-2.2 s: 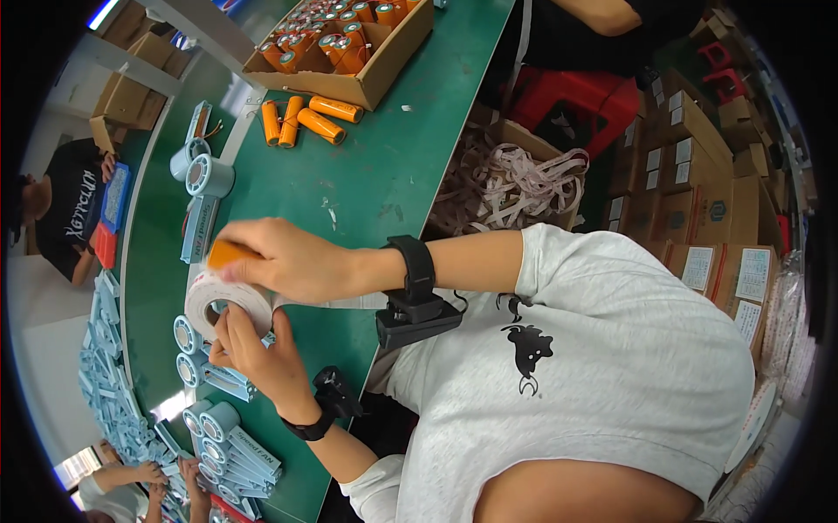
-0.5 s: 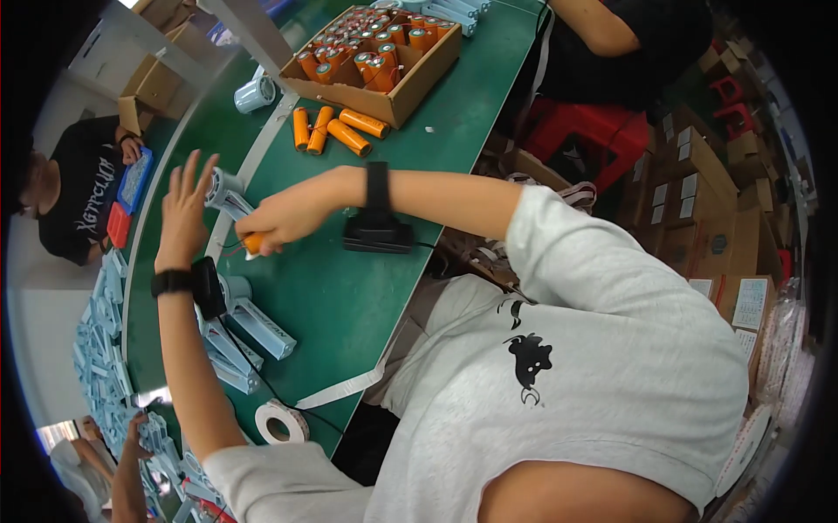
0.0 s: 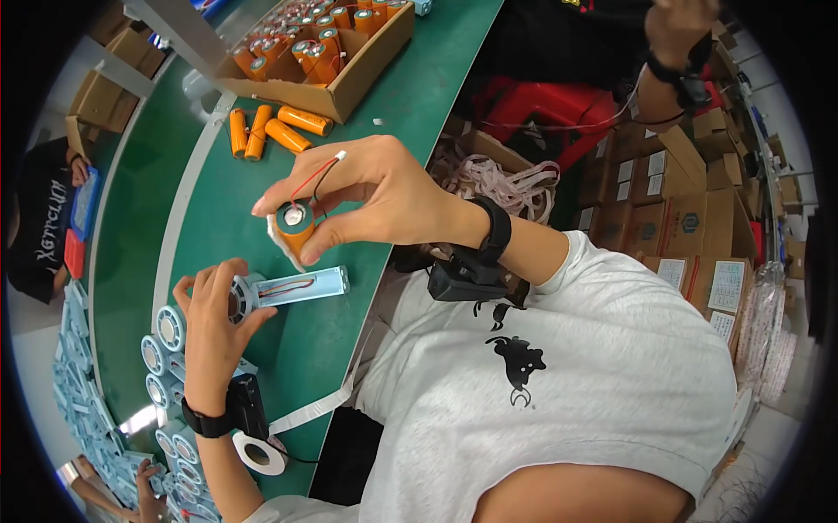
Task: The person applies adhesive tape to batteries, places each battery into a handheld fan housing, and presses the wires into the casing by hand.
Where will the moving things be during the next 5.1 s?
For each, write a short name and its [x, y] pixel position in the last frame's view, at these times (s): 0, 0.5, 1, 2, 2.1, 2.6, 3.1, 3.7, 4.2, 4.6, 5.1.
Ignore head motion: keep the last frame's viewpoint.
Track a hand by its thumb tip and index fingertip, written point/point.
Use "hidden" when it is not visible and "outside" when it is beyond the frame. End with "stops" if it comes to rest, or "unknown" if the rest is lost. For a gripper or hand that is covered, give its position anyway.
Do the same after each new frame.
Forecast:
white adhesive tape roll: [259, 452] [259, 452] [259, 452] [259, 452] [259, 452] [259, 452] [260, 456] [261, 459] [201, 427] [189, 372] [166, 365]
orange battery with wires: [297, 229] [293, 264] [314, 261] [287, 286] [288, 284] [285, 265] [142, 204] [151, 163] stops
orange battery with wires: [258, 132] [258, 132] [258, 132] [258, 132] [258, 132] [258, 132] [254, 136] [271, 270] [273, 298] [261, 307] [353, 284]
orange battery with wires: [288, 137] [288, 137] [288, 137] [288, 137] [288, 137] [288, 137] [293, 145] [280, 178] stops
light blue fan housing: [272, 292] [278, 289] [278, 290] [265, 304] [268, 301] [264, 279] [136, 226] [142, 194] stops
left hand: [260, 315]/[246, 280] [276, 299]/[271, 288] [256, 281]/[255, 274] [235, 271]/[239, 266] [236, 268]/[242, 265] [223, 305]/[224, 263] [134, 258]/[113, 228] [300, 457]/[268, 460] [239, 413]/[206, 421] [230, 352]/[197, 353] [204, 369]/[164, 359]
right hand: [308, 257]/[283, 227] [308, 283]/[289, 263] [324, 277]/[311, 267] [317, 287]/[286, 291] [306, 288]/[274, 282] [290, 251]/[279, 244] [255, 179]/[257, 172] [300, 260]/[289, 256] [267, 342]/[273, 329] [249, 341]/[284, 326] [342, 332]/[352, 310]

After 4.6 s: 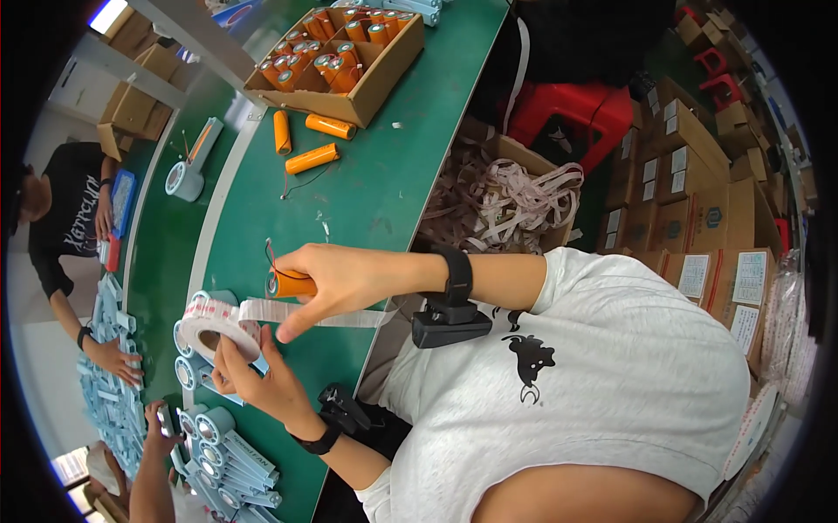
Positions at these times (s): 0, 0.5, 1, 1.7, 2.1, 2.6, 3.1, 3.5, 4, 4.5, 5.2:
white adhesive tape roll: [219, 332] [197, 326] [226, 314] [258, 294] [296, 265] [278, 263] stops
orange battery with wires: [293, 284] [376, 269] [222, 271] [253, 216] [260, 113] [300, 258] [290, 298] [275, 307] [272, 321] [269, 323] [277, 318]
light blue fan housing: [217, 301] [217, 301] [217, 301] [217, 301] [217, 301] [271, 328] [254, 325] [244, 332] [236, 343] [244, 347] [217, 334]
left hand: [260, 326]/[228, 323] [233, 341]/[195, 327] [252, 333]/[239, 309] [298, 315]/[267, 298] [293, 297]/[288, 260] [252, 349]/[240, 304] [287, 328]/[280, 316] [279, 320]/[275, 316] [264, 319]/[264, 316] [265, 318]/[261, 306] [278, 319]/[274, 305]
right hand: [279, 309]/[313, 299] [366, 307]/[377, 288] [224, 295]/[230, 285] [228, 195]/[207, 204] [302, 68]/[258, 61] [326, 272]/[286, 250] [333, 294]/[302, 286] [317, 301]/[286, 288] [311, 307]/[297, 312] [303, 315]/[292, 312] [324, 312]/[318, 303]

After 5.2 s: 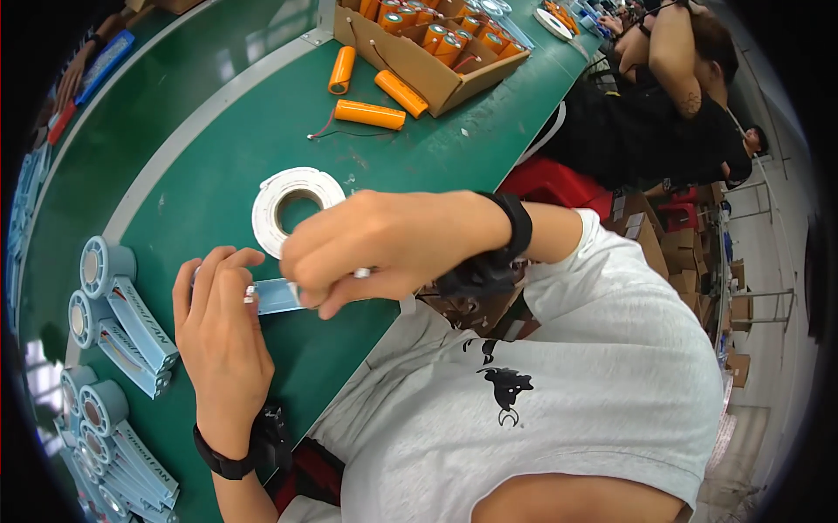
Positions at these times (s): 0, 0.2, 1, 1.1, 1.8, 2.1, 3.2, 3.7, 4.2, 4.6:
white adhesive tape roll: [299, 212] [299, 212] [299, 212] [299, 212] [299, 212] [299, 212] [175, 251] [209, 255] [252, 230] [309, 222]
orange battery with wires: [326, 300] [340, 297] [352, 295] [349, 291] [199, 169] [154, 110] outside outside outside hidden
orange battery with wires: [369, 115] [369, 115] [369, 115] [369, 115] [370, 112] [334, 110] [401, 217] [243, 208] [280, 150] [465, 63]
light blue fan housing: [270, 297] [278, 304] [305, 304] [298, 299] [149, 191] [133, 131] outside stops
left hand: [242, 296]/[248, 273] [240, 297]/[240, 285] [241, 297]/[235, 285] [247, 301]/[235, 275] [119, 235]/[122, 182] [114, 146]/[116, 113] [189, 295]/[164, 257] [223, 301]/[206, 260] [257, 273]/[242, 238] [243, 263]/[242, 199]
right hand: [330, 306]/[328, 292] [311, 310]/[304, 300] [285, 294]/[272, 275] [284, 295]/[267, 274] [352, 129]/[346, 100] [328, 132]/[327, 119] [386, 255]/[375, 221] [199, 213]/[203, 210] [265, 106]/[248, 112] [499, 42]/[478, 19]

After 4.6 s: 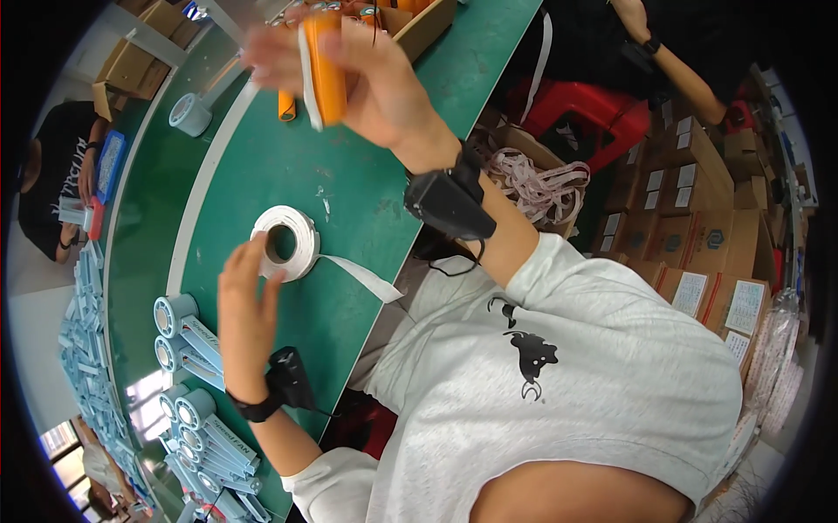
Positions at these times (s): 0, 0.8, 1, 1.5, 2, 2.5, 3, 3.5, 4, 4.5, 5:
orange battery with wires: [323, 68] [302, 251] [286, 282] [279, 293] [273, 303] [271, 311] [273, 312] [276, 313] [279, 315] [297, 306] [278, 304]
light blue fan housing: [186, 327] [262, 315] [275, 313] [275, 304] [263, 318] [261, 325] [259, 327] [255, 329] [262, 324] [260, 324] [251, 320]
left hand: [266, 279]/[245, 236] [258, 337]/[240, 316] [268, 330]/[262, 309] [273, 312]/[267, 305] [248, 306]/[246, 300] [245, 306]/[246, 296] [254, 304]/[252, 289] [258, 301]/[260, 291] [253, 304]/[253, 288] [258, 307]/[245, 281] [238, 344]/[221, 291]
right hand: [339, 28]/[312, 20] [303, 263]/[266, 228] [297, 284]/[268, 267] [298, 289]/[277, 282] [293, 291]/[277, 292] [294, 296]/[286, 297] [304, 295]/[291, 296] [324, 298]/[316, 295] [310, 293]/[297, 286] [319, 288]/[299, 295] [274, 223]/[253, 219]

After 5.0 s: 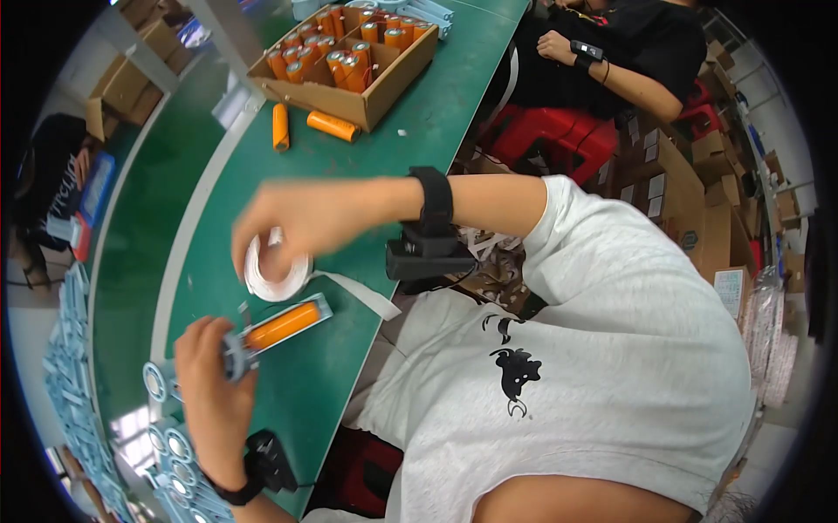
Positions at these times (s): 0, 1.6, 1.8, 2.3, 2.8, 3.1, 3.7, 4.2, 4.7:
white adhesive tape roll: [276, 267] [208, 304] [213, 306] [218, 315] [274, 267] [263, 274] stops
orange battery with wires: [283, 326] [211, 109] [211, 109] [211, 109] [211, 109] [211, 109] [211, 109] hidden hidden
orange battery with wires: [280, 126] [355, 270] [267, 247] [236, 233] [271, 142] [295, 241] [275, 312] hidden hidden
light blue fan housing: [254, 343] [189, 136] stops
light blue fan housing: [162, 380] [162, 380] [162, 380] [162, 380] [162, 380] [181, 400] [243, 364] [232, 367] [215, 392]
left hand: [232, 373]/[216, 318] [246, 330]/[213, 308] [251, 333]/[221, 311] [250, 321]/[225, 308] [282, 304]/[268, 278] [163, 368]/[140, 360] [242, 379]/[228, 354] [256, 366]/[242, 364] [236, 362]/[227, 357]
right hand: [272, 251]/[251, 247] [347, 306]/[349, 283] [247, 265]/[251, 250] [207, 223]/[215, 220] [262, 126]/[262, 108] [286, 243]/[275, 209] [281, 332]/[255, 307] [290, 357]/[262, 354] [268, 353]/[258, 354]

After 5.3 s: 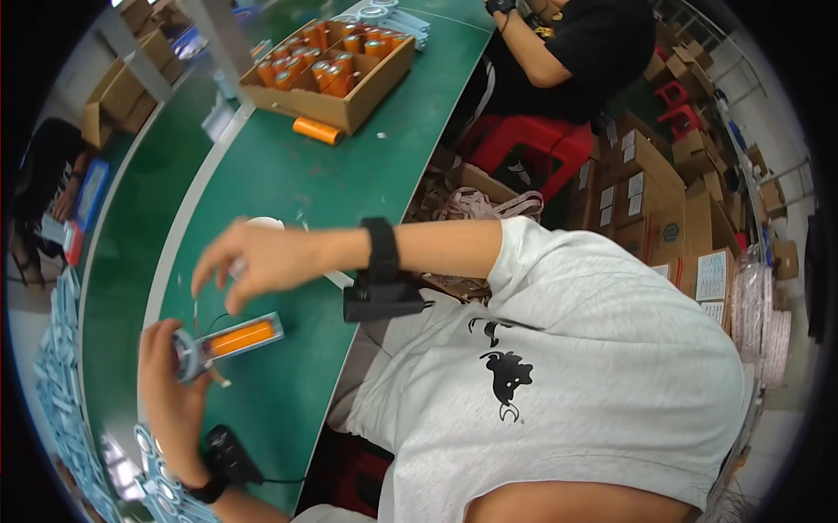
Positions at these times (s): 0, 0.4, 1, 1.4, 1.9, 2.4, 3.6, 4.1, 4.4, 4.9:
white adhesive tape roll: [259, 235] [274, 191] [269, 192] [228, 300] [194, 323] [156, 342] [194, 323] [207, 319] stops
orange battery with wires: [241, 339] [99, 248] hidden hidden hidden hidden hidden hidden hidden hidden
orange battery with wires: [317, 131] [304, 154] [280, 202] [264, 243] [239, 283] [268, 268] [177, 243] [180, 238] [179, 233] [173, 224]
light blue fan housing: [209, 349] [91, 269] [146, 155] stops
left hand: [191, 375]/[166, 322] [104, 283]/[86, 264] [250, 233]/[260, 201] [181, 308]/[195, 284] [228, 330]/[200, 313] [194, 353]/[165, 345] [233, 345]/[206, 331] [241, 344]/[216, 326] stops
right hand: [233, 288]/[211, 281] [293, 166]/[298, 155] [272, 158]/[276, 148] [252, 282]/[248, 262] [247, 329]/[227, 305] [272, 305]/[261, 288] [151, 249]/[156, 244] [151, 234]/[152, 233] [149, 225]/[150, 225] [145, 216]/[146, 214]

